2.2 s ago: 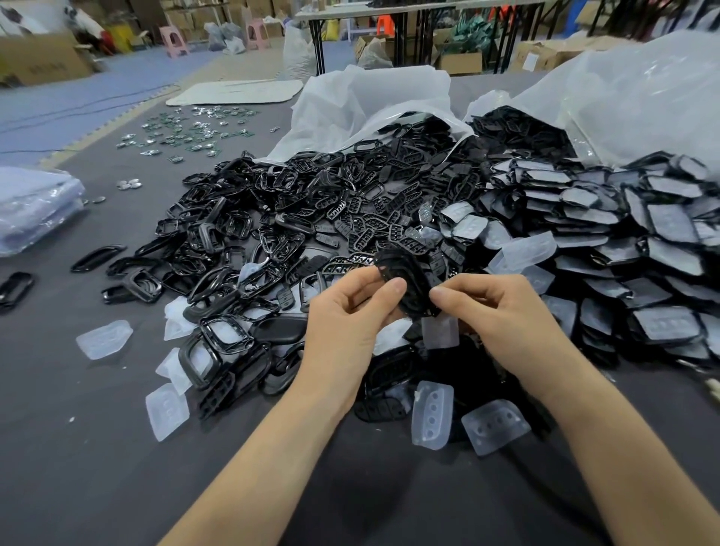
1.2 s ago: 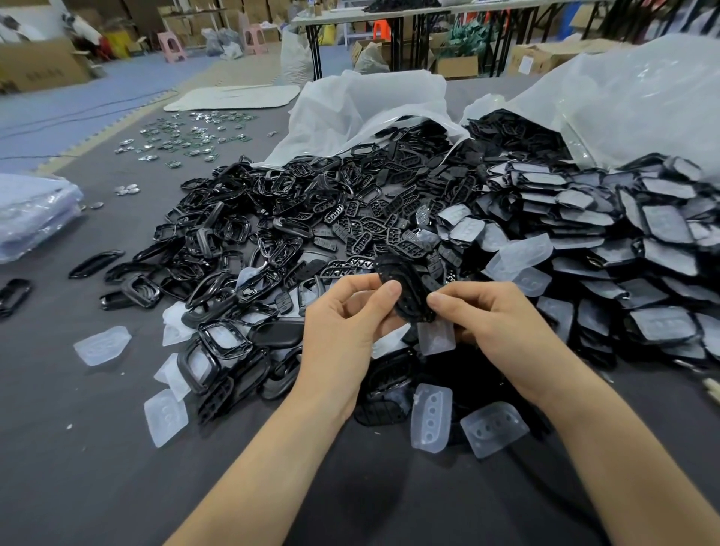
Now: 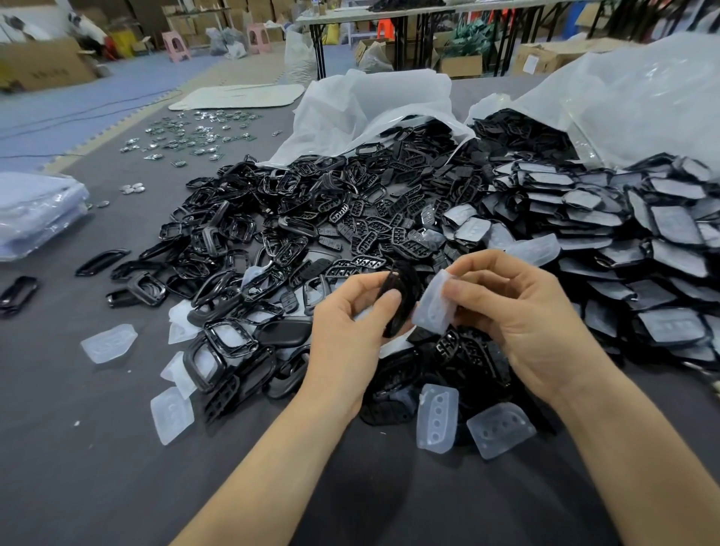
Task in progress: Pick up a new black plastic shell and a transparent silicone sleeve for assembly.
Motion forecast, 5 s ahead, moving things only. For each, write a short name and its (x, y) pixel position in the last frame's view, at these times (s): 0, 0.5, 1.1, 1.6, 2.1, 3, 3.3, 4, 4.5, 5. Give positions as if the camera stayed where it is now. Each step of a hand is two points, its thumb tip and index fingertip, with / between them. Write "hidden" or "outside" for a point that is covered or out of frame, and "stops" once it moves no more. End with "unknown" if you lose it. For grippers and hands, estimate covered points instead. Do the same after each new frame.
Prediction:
glossy black plastic shell frame: (396, 302) (410, 281) (435, 274) (442, 274) (429, 318) (403, 287) (394, 285) (431, 278) (431, 280) (435, 296)
black plastic insert panel: (398, 302) hidden hidden hidden hidden hidden (397, 285) hidden hidden hidden
transparent silicone sleeve: (435, 302) (414, 316) (422, 308) (424, 306) (421, 303) (419, 303) (422, 322) (426, 312) (429, 310) (422, 304)
left hand: (398, 293)/(407, 280) (417, 294)/(416, 270) (428, 299)/(438, 271) (425, 300)/(442, 276) (421, 303)/(444, 289) (404, 294)/(420, 271) (394, 284)/(407, 258) (420, 299)/(428, 271) (428, 298)/(437, 273) (422, 296)/(438, 280)
right hand: (444, 288)/(449, 279) (415, 295)/(416, 293) (433, 285)/(438, 285) (430, 284)/(440, 285) (426, 299)/(429, 272) (433, 304)/(430, 300) (436, 308)/(428, 305) (437, 288)/(438, 290) (442, 287)/(443, 284) (430, 281)/(464, 261)

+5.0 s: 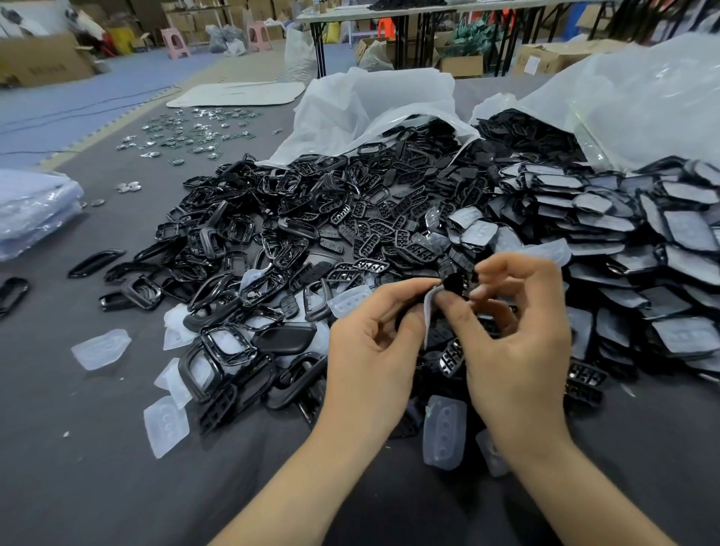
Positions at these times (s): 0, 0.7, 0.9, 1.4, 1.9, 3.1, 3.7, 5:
glossy black plastic shell frame: (443, 304) (422, 315) (420, 315) (420, 320) (423, 320) (422, 313) (420, 298) (428, 306)
black plastic insert panel: hidden hidden hidden hidden hidden hidden (421, 298) (436, 290)
transparent silicone sleeve: (430, 313) (414, 317) (413, 317) (414, 317) (417, 316) (420, 310) (492, 257) (454, 271)
left hand: (429, 304)/(448, 288) (424, 309)/(421, 286) (427, 312)/(427, 290) (434, 315)/(437, 294) (434, 318)/(438, 294) (411, 302)/(429, 301) (410, 303)/(422, 283) (425, 300)/(429, 282)
right hand: (438, 289)/(475, 269) (434, 304)/(436, 284) (436, 304)/(433, 285) (432, 302)/(434, 295) (435, 303)/(438, 291) (438, 296)/(440, 296) (514, 262)/(511, 259) (452, 276)/(455, 282)

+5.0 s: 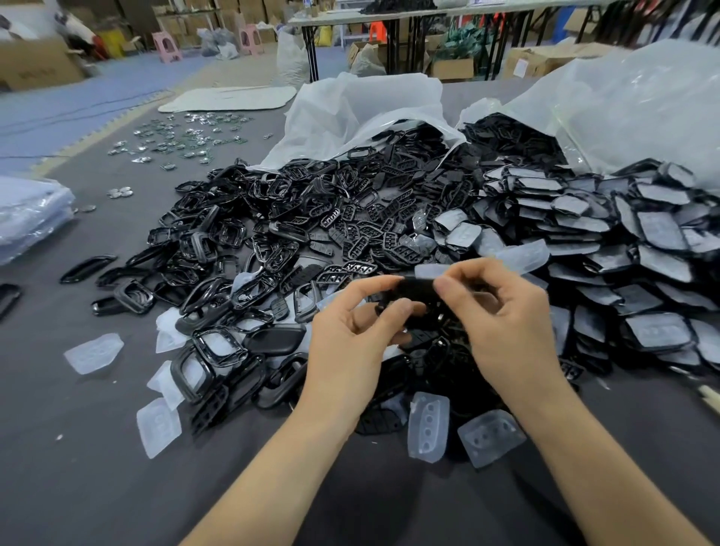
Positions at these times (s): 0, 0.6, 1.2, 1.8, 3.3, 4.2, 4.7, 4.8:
glossy black plastic shell frame: (412, 306) (417, 299) (404, 356) (405, 340) (411, 308) (389, 303) (409, 309) (415, 307)
black plastic insert panel: (420, 290) (483, 267) (425, 312) (415, 296) (425, 307) (401, 302) (419, 304) (425, 300)
transparent silicone sleeve: (436, 272) (500, 283) hidden hidden (467, 322) hidden hidden hidden
left hand: (410, 301)/(412, 283) (417, 305)/(412, 270) (402, 286)/(415, 348) (399, 292)/(409, 313) (396, 307)/(410, 277) (400, 299)/(404, 276) (417, 316)/(420, 287) (420, 313)/(420, 283)
right hand: (435, 277)/(437, 283) (490, 254)/(506, 265) (433, 297)/(441, 303) (415, 311)/(417, 301) (428, 298)/(434, 294) (409, 306)/(420, 310) (421, 301)/(430, 307) (430, 298)/(439, 306)

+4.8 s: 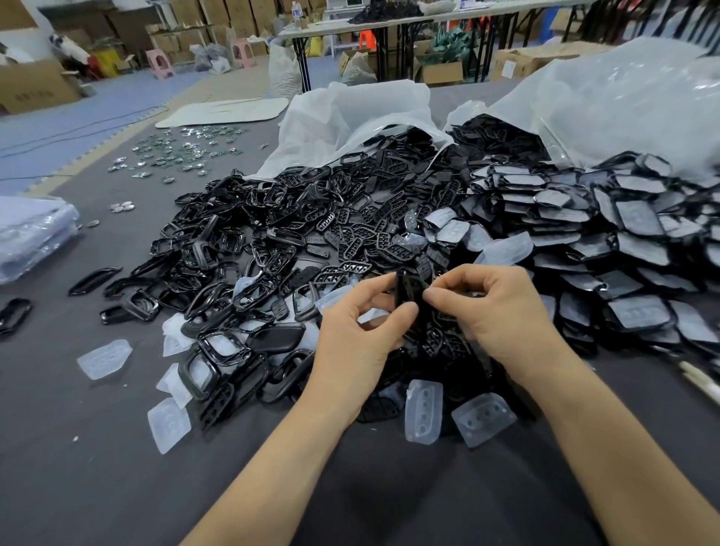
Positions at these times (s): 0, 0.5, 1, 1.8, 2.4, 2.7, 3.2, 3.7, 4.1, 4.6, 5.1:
glossy black plastic shell frame: (406, 299) (396, 302) (382, 300) (400, 288) (407, 309) (413, 304) (410, 304) (393, 295) (381, 283) (378, 279) (398, 298)
black plastic insert panel: (415, 293) (446, 280) (436, 273) (426, 281) (420, 305) (422, 300) (425, 299) (445, 273) (450, 271) (449, 271) (417, 293)
left hand: (412, 305)/(410, 276) (383, 287)/(400, 282) (364, 289)/(383, 282) (390, 288)/(405, 274) (400, 300)/(411, 295) (402, 299)/(415, 293) (397, 292)/(403, 280) (377, 288)/(393, 270) (365, 283)/(383, 254) (371, 275)/(384, 250) (396, 297)/(404, 280)
right hand: (420, 291)/(428, 297) (442, 274)/(471, 289) (438, 269)/(456, 289) (428, 280)/(446, 296) (420, 291)/(435, 304) (424, 291)/(439, 302) (429, 287)/(442, 301) (448, 270)/(454, 279) (451, 267)/(459, 278) (450, 265)/(458, 277) (422, 286)/(436, 300)

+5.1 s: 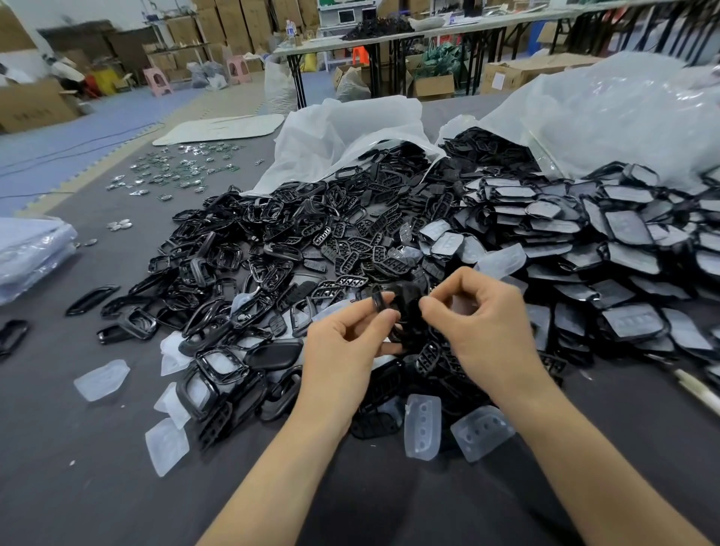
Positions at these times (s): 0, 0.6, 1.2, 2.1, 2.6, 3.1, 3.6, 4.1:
glossy black plastic shell frame: (394, 312) (401, 319) (402, 325) (400, 322) (406, 322) (409, 330) (403, 329) (395, 328)
black plastic insert panel: (412, 307) (408, 321) (406, 325) (404, 322) (409, 322) (411, 330) (406, 329) (397, 328)
transparent silicone sleeve: (461, 304) (452, 312) (454, 314) (457, 317) (458, 316) (460, 315) (457, 314) (423, 317)
left hand: (391, 311)/(399, 294) (392, 313)/(420, 313) (399, 324)/(423, 323) (401, 337)/(424, 303) (406, 339)/(421, 289) (407, 326)/(428, 310) (403, 323)/(417, 315) (397, 321)/(409, 313)
right hand: (416, 300)/(430, 313) (411, 309)/(426, 319) (405, 315)/(424, 309) (411, 309)/(421, 324) (414, 303)/(419, 309) (409, 308)/(422, 321) (454, 310)/(432, 279) (428, 304)/(433, 289)

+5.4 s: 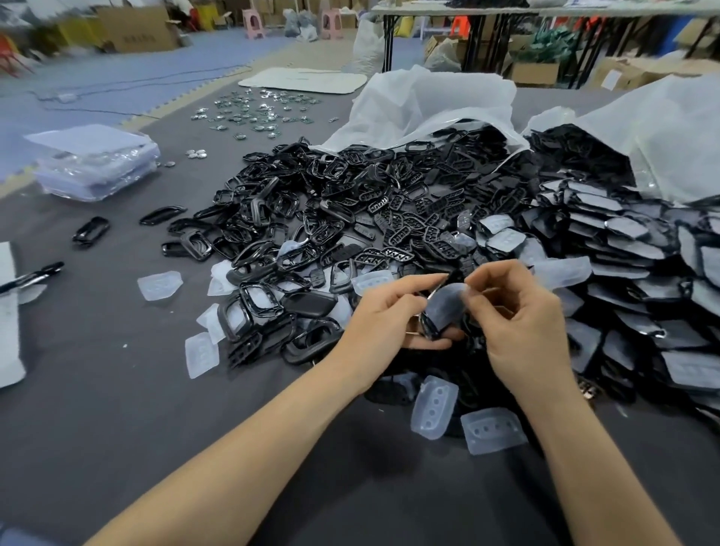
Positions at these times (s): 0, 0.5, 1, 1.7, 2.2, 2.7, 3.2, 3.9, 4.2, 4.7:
glossy black plastic shell frame: (439, 308) (441, 303) (427, 278) (452, 294) (462, 292) (461, 291) (457, 293) (462, 300) stops
black plastic insert panel: (441, 308) (443, 304) (430, 278) (453, 295) (462, 294) (460, 293) (456, 295) (462, 301) stops
transparent silicone sleeve: (446, 306) (443, 304) (436, 287) (450, 303) (461, 298) (458, 299) (455, 299) (462, 302) (462, 304) (456, 306)
left hand: (419, 300)/(453, 280) (420, 292)/(451, 272) (410, 279)/(440, 254) (435, 295)/(460, 269) (443, 299)/(475, 269) (435, 297)/(463, 266) (431, 299)/(458, 269) (442, 297)/(466, 267) (447, 303)/(468, 272) (444, 304)/(465, 275)
right hand: (460, 289)/(468, 286) (460, 288)/(462, 281) (463, 286)/(460, 283) (464, 285)/(464, 279) (490, 276)/(488, 280) (486, 279)/(482, 275) (481, 277)/(479, 275) (482, 272)/(487, 270) (479, 273)/(485, 273) (466, 276)/(464, 274)

